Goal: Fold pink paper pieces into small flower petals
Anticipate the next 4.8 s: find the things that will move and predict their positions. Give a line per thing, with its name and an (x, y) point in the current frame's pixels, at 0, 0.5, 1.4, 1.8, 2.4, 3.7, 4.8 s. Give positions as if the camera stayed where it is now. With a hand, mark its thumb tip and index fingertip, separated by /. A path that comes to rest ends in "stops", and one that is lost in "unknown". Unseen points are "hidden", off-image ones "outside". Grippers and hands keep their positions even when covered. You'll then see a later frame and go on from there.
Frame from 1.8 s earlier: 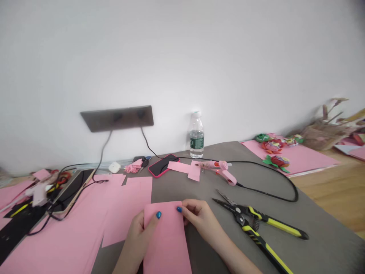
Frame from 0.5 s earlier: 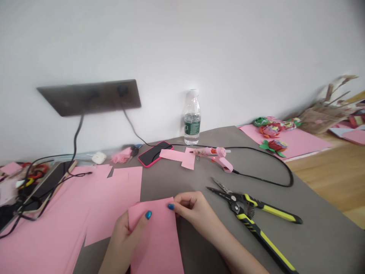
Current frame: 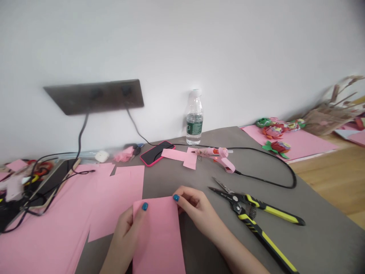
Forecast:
large creased pink paper sheet: (158, 238) (156, 249) outside outside (132, 271) (171, 220) (174, 249)
left hand: (150, 203)/(155, 209) (142, 200)/(134, 220) (161, 220)/(142, 229) outside outside (86, 265)/(89, 262) (116, 234)/(126, 228)
right hand: (173, 195)/(174, 206) (172, 198)/(176, 206) (151, 221)/(165, 220) (158, 207)/(169, 208) (174, 174)/(177, 182) (245, 236)/(224, 227) unknown

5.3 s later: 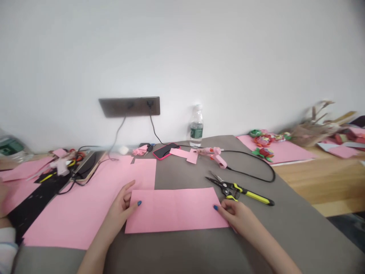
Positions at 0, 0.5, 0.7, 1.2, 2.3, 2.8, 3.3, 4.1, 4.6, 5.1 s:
large creased pink paper sheet: (177, 210) (176, 211) (176, 212) (180, 215) (178, 218) (170, 206) (173, 225) (174, 203) (172, 204) (171, 205)
left hand: (141, 198)/(136, 181) (140, 200)/(136, 183) (138, 198)/(136, 183) (144, 202)/(144, 198) (156, 226)/(164, 197) unknown
right hand: (213, 206)/(226, 217) (217, 207)/(227, 215) (216, 207)/(227, 215) (218, 206)/(226, 214) (197, 205)/(192, 195) (244, 213)/(236, 216) unknown

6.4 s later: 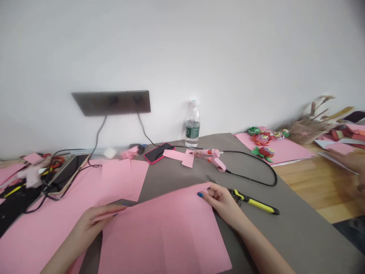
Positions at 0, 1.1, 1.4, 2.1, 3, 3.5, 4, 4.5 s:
large creased pink paper sheet: (164, 236) (162, 240) (163, 240) (153, 228) (150, 230) stops
left hand: (117, 214)/(124, 209) (115, 218)/(117, 218) (115, 218)/(116, 213) (109, 196)/(106, 182) (171, 262)/(169, 222) (169, 255)/(166, 222) (162, 187)/(159, 173) (167, 189)/(162, 177)
right hand: (198, 191)/(196, 195) (202, 191)/(202, 200) (202, 189)/(198, 194) (199, 185)/(194, 184) (237, 226)/(237, 205) (192, 257)/(186, 225) (188, 263)/(184, 227) (192, 264)/(186, 226)

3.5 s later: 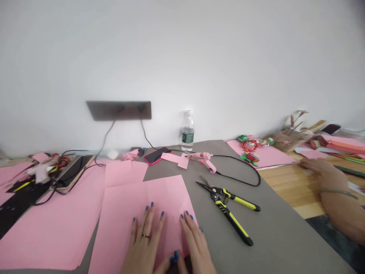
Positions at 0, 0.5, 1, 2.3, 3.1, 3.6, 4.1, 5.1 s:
large creased pink paper sheet: (147, 221) (149, 221) (148, 221) (165, 210) (171, 225) (163, 236) (143, 234) (161, 234)
left hand: (164, 244)/(162, 213) (160, 184)/(158, 172) (164, 185)/(160, 176) (143, 179)/(147, 171) (140, 181)/(143, 185) (152, 185)/(155, 190) (126, 194)/(127, 199) (152, 192)/(146, 202)
right hand: (185, 248)/(180, 218) (181, 254)/(178, 219) (185, 253)/(180, 218) (199, 178)/(190, 175) (202, 174)/(199, 166) (166, 185)/(165, 191) (195, 185)/(196, 190) (173, 185)/(175, 195)

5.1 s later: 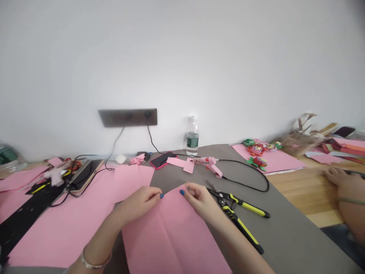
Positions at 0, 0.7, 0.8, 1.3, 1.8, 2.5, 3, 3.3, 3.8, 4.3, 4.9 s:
large creased pink paper sheet: (170, 237) (192, 242) (201, 238) (187, 246) (190, 246) (187, 241) (190, 245) (190, 246) (192, 244) (180, 237) (181, 230)
left hand: (160, 196)/(154, 205) (142, 211)/(136, 213) (136, 207)/(128, 210) (174, 222)/(176, 229) (165, 200)/(185, 214) (165, 205)/(167, 201) (170, 211)/(162, 218) (168, 212)/(161, 219) (168, 210)/(164, 222) (153, 194)/(150, 188) (149, 190)/(151, 192)
right hand: (180, 189)/(182, 199) (213, 199)/(212, 207) (220, 196)/(218, 204) (190, 194)/(185, 199) (185, 203)/(186, 189) (176, 200)/(177, 200) (170, 210)/(171, 216) (171, 211)/(172, 218) (172, 209)/(173, 216) (203, 205)/(213, 209) (214, 191)/(218, 199)

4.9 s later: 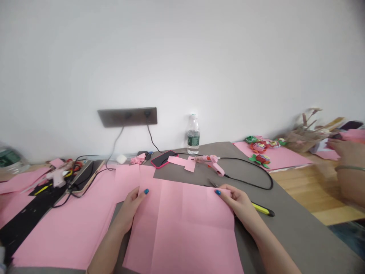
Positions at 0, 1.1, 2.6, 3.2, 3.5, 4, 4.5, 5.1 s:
large creased pink paper sheet: (184, 230) (198, 227) (186, 215) (204, 206) (208, 197) (206, 197) (198, 212) (201, 210)
narrow pink paper strip: hidden (146, 218) (139, 199) (139, 195) (121, 189) (119, 188) (142, 193) (169, 205)
left hand: (150, 190)/(153, 192) (136, 186)/(135, 200) (145, 186)/(146, 190) (137, 186)/(137, 183) (121, 182)/(120, 180) (115, 182)/(116, 178) (139, 187)/(137, 193) (162, 189)/(156, 175)
right hand: (216, 189)/(221, 198) (222, 187)/(225, 197) (212, 205)/(208, 204) (227, 184)/(223, 189) (234, 182)/(232, 189) (232, 183)/(230, 190) (219, 188)/(219, 183) (175, 194)/(178, 202)

